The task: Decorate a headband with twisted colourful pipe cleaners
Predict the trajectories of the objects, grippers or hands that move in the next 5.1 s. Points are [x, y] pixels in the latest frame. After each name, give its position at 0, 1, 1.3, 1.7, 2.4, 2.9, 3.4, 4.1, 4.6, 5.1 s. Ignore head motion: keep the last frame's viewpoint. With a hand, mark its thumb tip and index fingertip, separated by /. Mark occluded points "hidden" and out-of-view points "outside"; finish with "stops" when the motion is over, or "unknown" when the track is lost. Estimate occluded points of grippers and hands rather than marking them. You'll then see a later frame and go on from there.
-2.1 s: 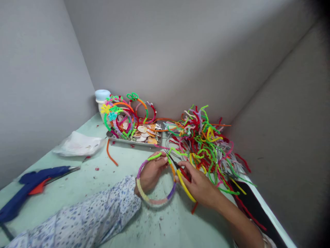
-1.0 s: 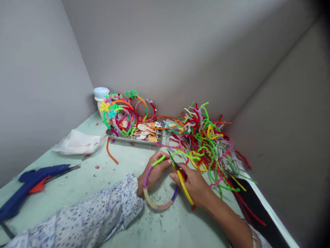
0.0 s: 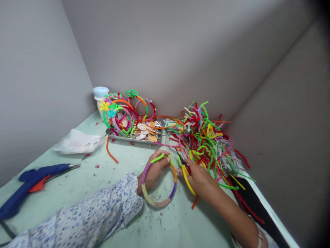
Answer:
multicoloured wrapped headband: [159, 180] [169, 183] [176, 180] [177, 181] [178, 184] [182, 175] [183, 173] [180, 159] [182, 163] [182, 163]
left hand: [170, 159]/[170, 156] [174, 161]/[174, 153] [169, 153]/[173, 157] [170, 155]/[173, 159] [171, 155]/[172, 158] [167, 151]/[169, 152] [173, 157]/[175, 163] [163, 145]/[170, 149] [165, 148]/[171, 152] [168, 152]/[168, 155]
right hand: [180, 169]/[181, 164] [180, 164]/[174, 165] [185, 163]/[180, 156] [184, 166]/[177, 160] [185, 162]/[182, 156] [193, 155]/[191, 153] [194, 153]/[192, 151] [196, 153]/[189, 152] stops

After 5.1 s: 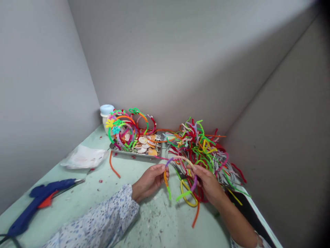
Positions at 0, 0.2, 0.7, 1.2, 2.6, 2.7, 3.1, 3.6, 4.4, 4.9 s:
multicoloured wrapped headband: [180, 178] [181, 181] [172, 201] [166, 205] stops
left hand: [167, 168]/[167, 171] [166, 167]/[170, 174] [171, 173]/[170, 179] [171, 176]/[168, 183] [155, 155]/[161, 163] [155, 156]/[161, 163] [160, 160]/[163, 166] [157, 156]/[161, 164] stops
right hand: [193, 167]/[187, 167] [194, 168]/[187, 167] [182, 180]/[177, 186] [177, 185]/[179, 195] [188, 182]/[187, 182] [189, 184]/[189, 183] [193, 188]/[189, 180] [186, 168]/[187, 168] [204, 173]/[203, 172] [199, 174]/[194, 169]

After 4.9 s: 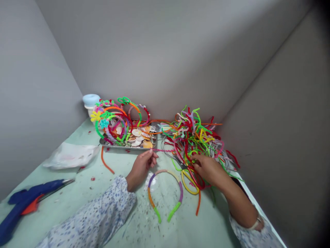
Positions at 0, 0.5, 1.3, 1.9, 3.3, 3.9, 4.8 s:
red twisted pipe cleaner: [193, 169] [205, 151] [192, 154] [194, 162] [195, 164] [197, 163] [203, 169]
left hand: [153, 150]/[157, 157] [153, 151]/[157, 158] [166, 165]/[168, 162] [162, 159]/[163, 164] [161, 158]/[161, 166] [158, 156]/[159, 163] [165, 166]/[165, 169]
right hand: [196, 164]/[190, 159] [206, 155]/[203, 151] [190, 153]/[189, 153] [181, 159]/[180, 157] [181, 165]/[179, 162] [180, 164]/[178, 162] [171, 168]/[169, 165]

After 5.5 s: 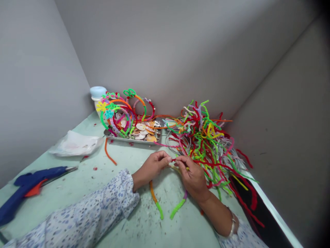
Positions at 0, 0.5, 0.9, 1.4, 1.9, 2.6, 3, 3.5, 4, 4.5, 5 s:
red twisted pipe cleaner: [214, 165] [214, 160] [210, 161] [210, 158] [205, 159] [206, 157] [204, 158] [200, 160] [197, 157] [195, 155] [193, 154]
left hand: [173, 158]/[170, 164] [172, 159]/[169, 164] [171, 158]/[174, 161] [172, 161]/[174, 163] [170, 158]/[172, 160] [170, 158]/[170, 162] [168, 156]/[168, 160] [171, 158]/[171, 159] [170, 157]/[170, 158] [168, 156]/[168, 156] [164, 151]/[165, 152]
right hand: [178, 162]/[176, 160] [180, 161]/[176, 159] [177, 161]/[174, 158] [177, 162]/[175, 160] [179, 161]/[177, 157] [178, 161]/[176, 162] [180, 159]/[178, 161] [178, 159]/[177, 156] [183, 157]/[180, 157] [186, 155]/[184, 155] [186, 154]/[184, 153]

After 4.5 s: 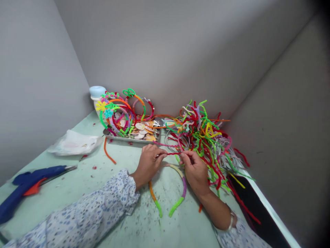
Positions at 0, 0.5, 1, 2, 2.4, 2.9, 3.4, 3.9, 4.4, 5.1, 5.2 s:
red twisted pipe cleaner: [193, 154] [192, 153] [191, 152] [182, 155] [177, 156] [176, 157] [174, 156] [174, 155] [173, 154] [170, 154] [170, 154]
left hand: [167, 155]/[167, 155] [163, 150]/[164, 151] [162, 149]/[163, 152] [168, 156]/[169, 155] [170, 158]/[170, 157] [170, 157]/[170, 154] [167, 156]/[167, 157] [169, 158]/[172, 156] [166, 156]/[168, 155] stops
right hand: [184, 154]/[182, 154] [184, 153]/[182, 153] [188, 152]/[186, 152] [180, 156]/[179, 152] [178, 157]/[176, 156] [180, 156]/[177, 157] [180, 156]/[177, 156] [178, 157]/[176, 154] [180, 155]/[178, 157] [178, 157]/[177, 154] [178, 157]/[176, 155]

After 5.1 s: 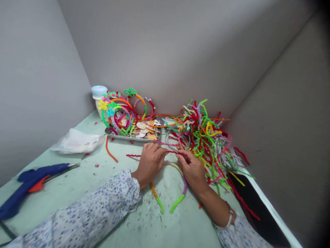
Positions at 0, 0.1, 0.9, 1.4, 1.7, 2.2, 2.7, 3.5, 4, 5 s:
red twisted pipe cleaner: [171, 152] [171, 152] [170, 151] [168, 150] [168, 151] [167, 151] [167, 149] [179, 156] [203, 154] [202, 162]
left hand: [168, 153]/[168, 153] [168, 153]/[169, 153] [165, 151]/[166, 151] [162, 149]/[164, 148] [162, 149]/[163, 148] [163, 149]/[163, 148] [162, 148]/[163, 147] [170, 158]/[171, 158] [169, 158]/[171, 159] [170, 155]/[173, 162]
right hand: [179, 155]/[177, 152] [179, 156]/[177, 153] [180, 156]/[177, 157] [177, 157]/[177, 160] [179, 160]/[181, 166] [181, 165]/[185, 169] [183, 159]/[184, 162] [192, 159]/[189, 163] [205, 154]/[200, 152] [178, 157]/[174, 155]

